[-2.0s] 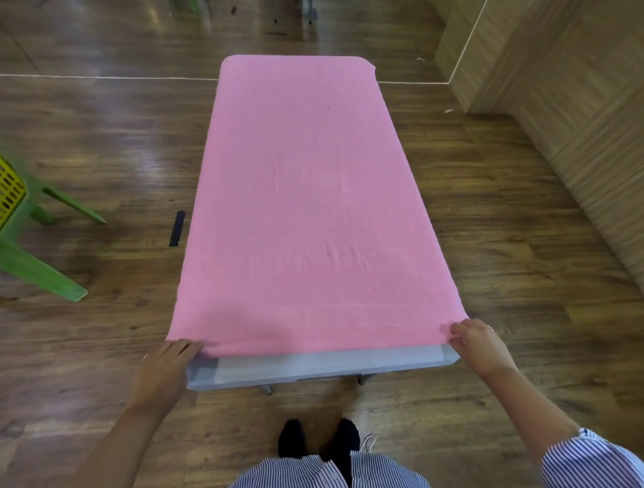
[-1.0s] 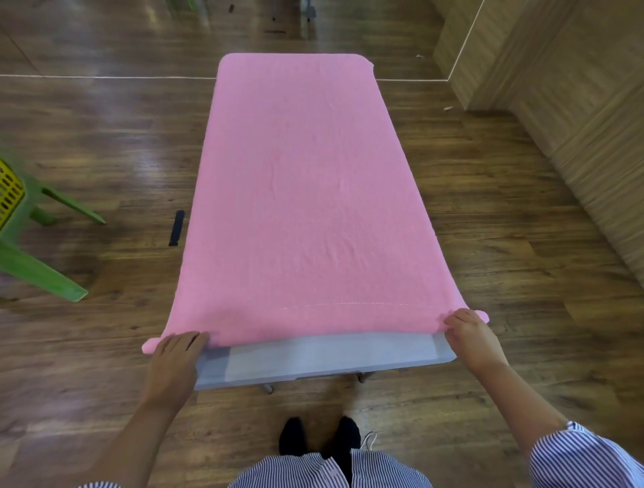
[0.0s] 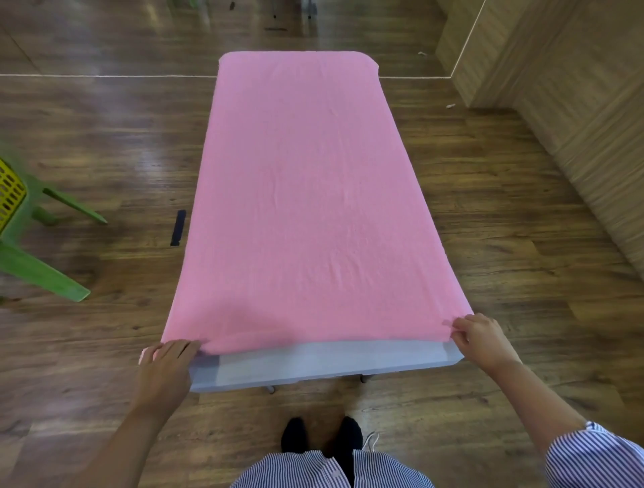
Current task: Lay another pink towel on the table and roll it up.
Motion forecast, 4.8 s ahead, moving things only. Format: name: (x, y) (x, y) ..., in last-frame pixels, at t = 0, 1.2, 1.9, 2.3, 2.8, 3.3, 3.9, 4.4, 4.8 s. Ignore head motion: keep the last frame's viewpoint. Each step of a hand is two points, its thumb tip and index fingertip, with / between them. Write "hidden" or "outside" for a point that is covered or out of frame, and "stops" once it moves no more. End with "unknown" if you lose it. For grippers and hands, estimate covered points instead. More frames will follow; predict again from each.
left hand: (178, 369)/(196, 347) (202, 352)/(207, 339) (201, 337)/(202, 335) (191, 360)/(201, 340) (184, 351)/(187, 347) (186, 351)/(188, 348) (196, 356)/(203, 340) (190, 356)/(196, 343) (198, 355)/(200, 350)
right hand: (462, 338)/(458, 335) (461, 334)/(450, 321) (460, 330)/(457, 322) (464, 335)/(453, 315) (467, 331)/(454, 319) (463, 336)/(452, 326) (457, 338)/(442, 318) (463, 344)/(451, 328) (453, 333)/(439, 316)

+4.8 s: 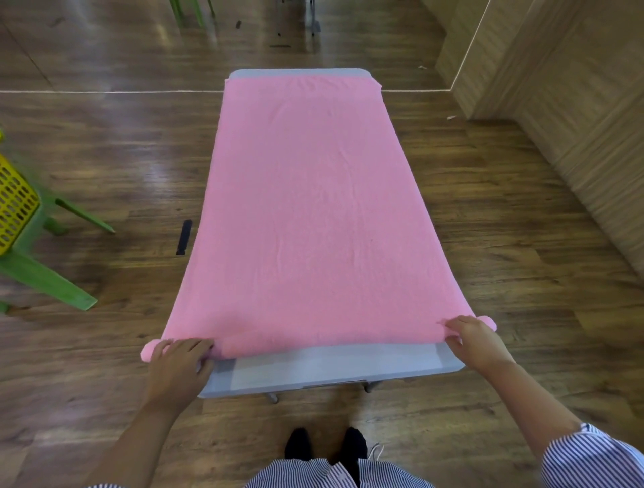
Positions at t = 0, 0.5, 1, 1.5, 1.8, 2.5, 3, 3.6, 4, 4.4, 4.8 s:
pink towel: (311, 224) (311, 224) (311, 227) (310, 219) (310, 230) (311, 224) (310, 226) (311, 236) stops
left hand: (205, 360)/(207, 355) (207, 355)/(208, 344) (204, 357)/(206, 353) (213, 352)/(213, 337) (212, 361)/(209, 358) (214, 353)/(212, 347) (209, 352)/(207, 340) (202, 355)/(202, 348) (210, 364)/(204, 354) (204, 356)/(207, 342) (214, 361)/(211, 354)

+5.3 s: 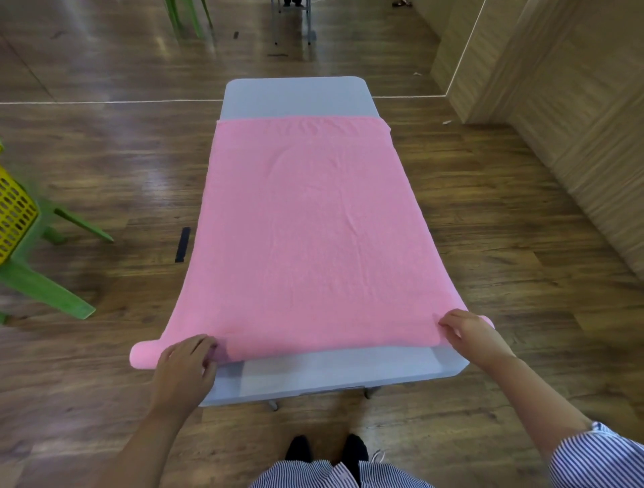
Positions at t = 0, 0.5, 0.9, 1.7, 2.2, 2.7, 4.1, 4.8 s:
pink towel: (308, 244) (310, 253) (310, 245) (312, 248) (311, 251) (311, 262) (314, 269) (315, 268)
left hand: (211, 364)/(213, 351) (206, 367)/(209, 355) (208, 370)/(209, 352) (216, 363)/(213, 351) (221, 363)/(221, 345) (220, 369)/(220, 353) (217, 371)/(214, 364) (210, 372)/(205, 366)
right hand: (448, 335)/(441, 325) (445, 337)/(435, 324) (443, 341)/(434, 317) (436, 341)/(428, 316) (440, 332)/(432, 313) (446, 341)/(434, 323) (441, 344)/(434, 331) (445, 346)/(440, 321)

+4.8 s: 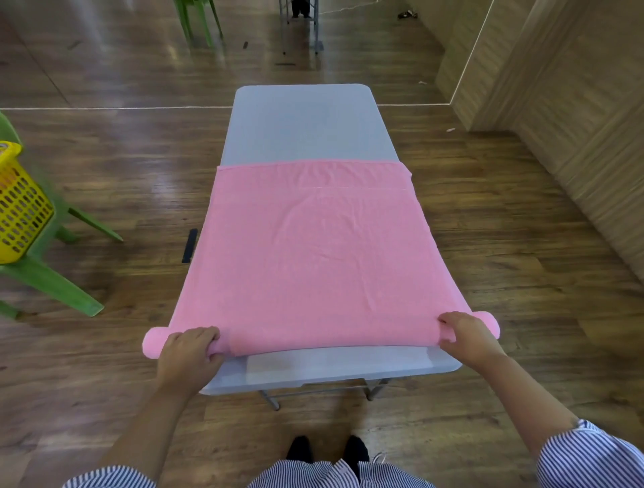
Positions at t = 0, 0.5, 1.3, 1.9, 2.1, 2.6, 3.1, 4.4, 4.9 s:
pink towel: (318, 263) (319, 264) (318, 271) (316, 270) (314, 269) (317, 269) (323, 268) (323, 273) (317, 287)
left hand: (216, 359)/(211, 353) (224, 363)/(225, 334) (243, 364)/(246, 338) (250, 348)/(253, 325) (251, 348)/(255, 326) (260, 334)/(261, 315) (282, 339)/(279, 324) (244, 351)/(247, 320) (233, 348)/(234, 334)
right hand: (444, 340)/(439, 316) (438, 336)/(431, 310) (422, 338)/(416, 315) (425, 333)/(428, 313) (429, 340)/(425, 309) (427, 326)/(425, 307) (432, 327)/(423, 311) (439, 331)/(435, 308) (432, 330)/(427, 315)

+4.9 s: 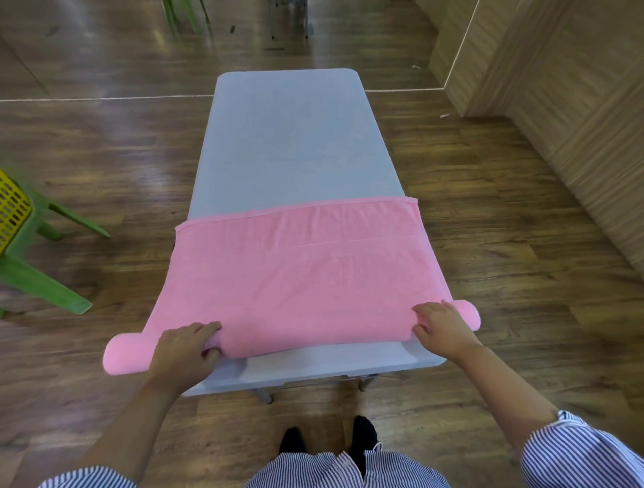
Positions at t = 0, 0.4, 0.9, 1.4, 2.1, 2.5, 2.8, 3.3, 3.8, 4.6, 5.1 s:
pink towel: (298, 284) (299, 282) (299, 290) (301, 298) (301, 301) (299, 294) (301, 304) (301, 298) (301, 308) (301, 303) (303, 295)
left hand: (210, 349)/(212, 334) (223, 360)/(223, 332) (224, 345)/(227, 325) (228, 350)/(232, 333) (234, 345)/(237, 327) (243, 348)/(250, 316) (245, 343)/(250, 325) (237, 348)/(236, 314) (237, 332)/(231, 314) (227, 317)/(229, 302) (213, 320)/(217, 293)
right hand: (416, 325)/(412, 309) (419, 331)/(414, 309) (422, 331)/(411, 309) (421, 332)/(408, 311) (423, 324)/(411, 306) (419, 317)/(414, 296) (420, 325)/(415, 304) (419, 324)/(410, 296) (420, 307)/(411, 290) (409, 302)/(403, 285) (408, 307)/(402, 274)

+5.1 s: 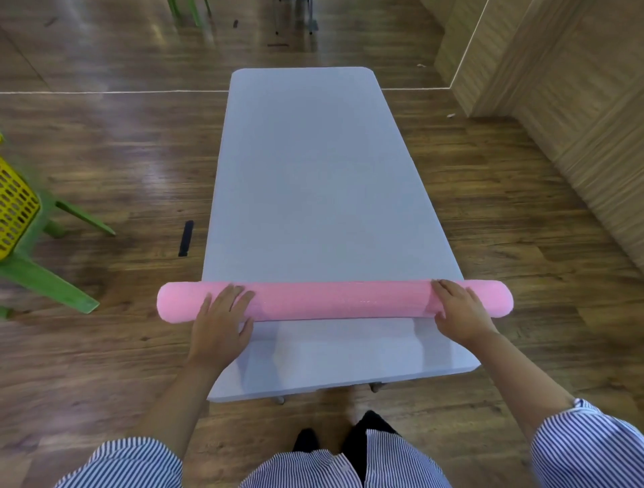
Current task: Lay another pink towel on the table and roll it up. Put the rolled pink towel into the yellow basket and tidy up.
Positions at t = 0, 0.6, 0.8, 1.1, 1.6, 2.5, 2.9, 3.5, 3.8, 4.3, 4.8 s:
pink towel: (335, 300) (344, 296) (344, 296) (343, 299) (335, 276) (279, 271) (287, 263) (290, 275) (271, 296) (56, 360) outside
left hand: (244, 325)/(248, 298) (266, 249)/(283, 239) (286, 239)/(296, 234) (274, 236)/(295, 227) (290, 204)/(311, 207) (254, 276)/(269, 231) (268, 286)/(267, 246) (269, 294)/(267, 249) (246, 322)/(232, 276) (30, 396)/outside outside
right hand: (443, 313)/(435, 279) (406, 246)/(389, 241) (374, 230)/(370, 216) (384, 243)/(381, 242) (361, 237)/(377, 239) (279, 258)/(278, 235) (301, 290)/(300, 234) (306, 287)/(293, 247) (288, 304)/(261, 268) (101, 351)/(40, 319) outside

